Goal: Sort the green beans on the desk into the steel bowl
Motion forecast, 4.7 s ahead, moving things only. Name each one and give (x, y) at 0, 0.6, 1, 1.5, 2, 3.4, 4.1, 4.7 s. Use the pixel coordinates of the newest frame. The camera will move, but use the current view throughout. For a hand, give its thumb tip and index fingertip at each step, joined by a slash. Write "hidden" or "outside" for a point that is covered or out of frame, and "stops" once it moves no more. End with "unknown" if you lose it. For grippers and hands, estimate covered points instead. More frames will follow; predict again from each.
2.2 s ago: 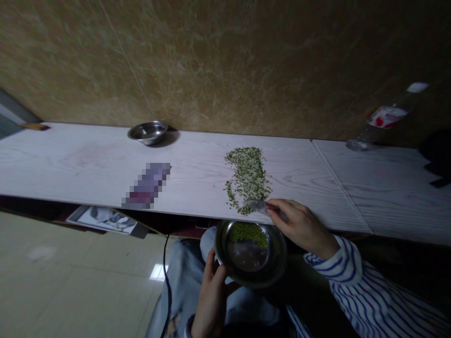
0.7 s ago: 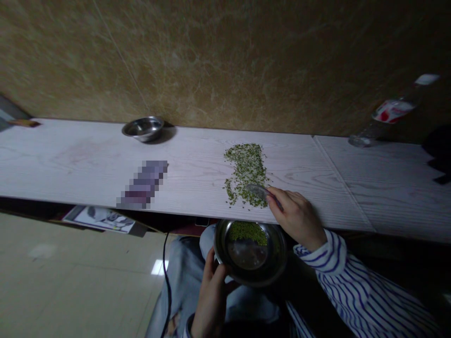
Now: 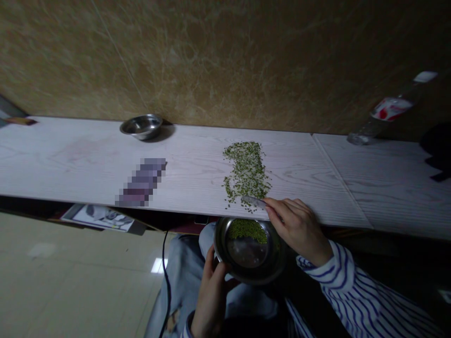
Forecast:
large steel bowl: (249, 250) (250, 249) (250, 249) (250, 249) (249, 248) (244, 245) stops
clear plastic scraper: (254, 202) (258, 211) (258, 209) (254, 208) (250, 207) (243, 205) stops
right hand: (268, 210)/(262, 204) (271, 218)/(264, 213) (271, 218)/(265, 212) (268, 218)/(262, 211) (264, 217)/(258, 209) (255, 214)/(250, 207) stops

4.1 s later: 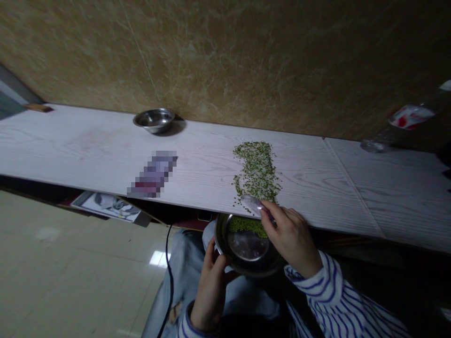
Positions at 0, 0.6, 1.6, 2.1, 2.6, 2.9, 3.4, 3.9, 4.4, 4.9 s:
large steel bowl: (249, 243) (249, 244) (239, 241) (242, 242) (238, 241) (227, 237) (219, 236) (207, 235) (216, 247) (253, 255)
clear plastic scraper: (253, 204) (252, 205) (240, 203) (237, 206) (243, 196) (231, 193) (220, 208) (201, 197) (218, 204) (289, 201)
left hand: (229, 250)/(222, 231) (229, 250)/(222, 232) (218, 250)/(211, 231) (221, 250)/(215, 229) (217, 248)/(211, 229) (207, 247)/(201, 227) (199, 246)/(194, 227) (187, 250)/(183, 231) (195, 263)/(192, 243) (231, 263)/(224, 244)
right hand: (264, 211)/(259, 205) (264, 214)/(258, 207) (253, 208)/(247, 200) (251, 210)/(244, 204) (253, 203)/(248, 196) (243, 199)/(239, 192) (234, 207)/(228, 204) (213, 198)/(208, 194) (233, 205)/(227, 200) (303, 207)/(296, 198)

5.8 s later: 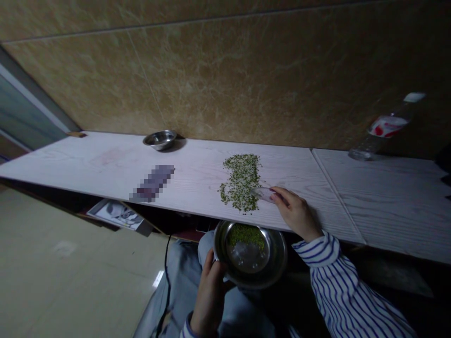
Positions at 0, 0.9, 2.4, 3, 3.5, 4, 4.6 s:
clear plastic scraper: (264, 193) (263, 200) (272, 207) (275, 217) (264, 217) (258, 206) (278, 200)
right hand: (274, 196)/(268, 189) (272, 201)/(265, 194) (284, 210)/(278, 202) (287, 219)/(280, 211) (277, 219)/(270, 211) (270, 208)/(263, 201) (290, 203)/(286, 195)

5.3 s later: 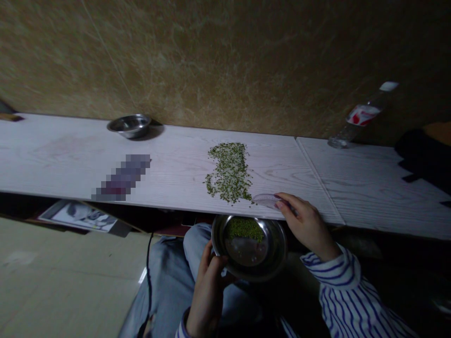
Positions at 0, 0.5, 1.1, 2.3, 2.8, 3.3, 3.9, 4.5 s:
clear plastic scraper: (266, 200) (266, 199) (265, 195) (264, 199) (261, 198) (258, 201) (253, 200) (248, 209)
right hand: (279, 203)/(273, 196) (279, 204)/(273, 196) (279, 199)/(272, 191) (278, 203)/(272, 195) (274, 201)/(268, 194) (271, 203)/(265, 195) (265, 202)/(258, 195) (263, 209)/(255, 202)

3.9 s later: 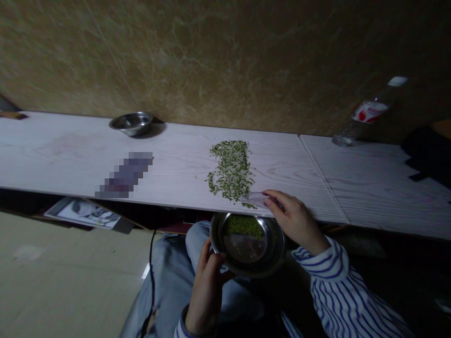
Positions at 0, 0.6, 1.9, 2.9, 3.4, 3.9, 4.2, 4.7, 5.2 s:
clear plastic scraper: (255, 198) (250, 208) (250, 197) (251, 202) (242, 201) (249, 189) (238, 199) (246, 187) (259, 182)
left hand: (223, 250)/(218, 229) (224, 250)/(219, 230) (219, 249)/(215, 229) (217, 248)/(215, 229) (215, 245)/(212, 227) (217, 242)/(214, 224) (218, 241)/(215, 225) (215, 241)/(213, 224) (217, 246)/(214, 226)
right hand: (268, 201)/(260, 193) (266, 208)/(258, 200) (262, 199)/(255, 191) (265, 204)/(259, 196) (255, 203)/(250, 196) (261, 193)/(258, 185) (252, 202)/(246, 194) (258, 189)/(253, 183) (268, 186)/(264, 179)

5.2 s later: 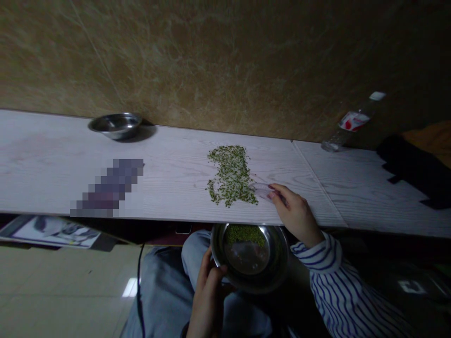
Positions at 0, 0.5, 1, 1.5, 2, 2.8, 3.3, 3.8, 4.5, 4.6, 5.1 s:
large steel bowl: (249, 256) (249, 257) (251, 258) (251, 258) (250, 257) (244, 257) (243, 257) stops
clear plastic scraper: (261, 190) (253, 201) (263, 206) (262, 212) (252, 216) (254, 211) (251, 204) (249, 205) (247, 206) (244, 204) (234, 220)
left hand: (223, 262)/(215, 239) (222, 261)/(217, 242) (224, 263)/(219, 241) (224, 263)/(219, 242) (222, 262)/(218, 242) (218, 262)/(211, 240) (217, 263)/(210, 240) (216, 262)/(211, 240) (216, 263)/(210, 239) (215, 264)/(209, 240) (213, 264)/(205, 240)
right hand: (272, 193)/(266, 186) (268, 204)/(260, 196) (277, 211)/(270, 203) (277, 217)/(270, 208) (269, 219)/(261, 210) (268, 215)/(261, 206) (265, 210)/(259, 201) (264, 210)/(258, 202) (261, 210)/(253, 201) (258, 209)/(250, 201) (250, 220)/(241, 213)

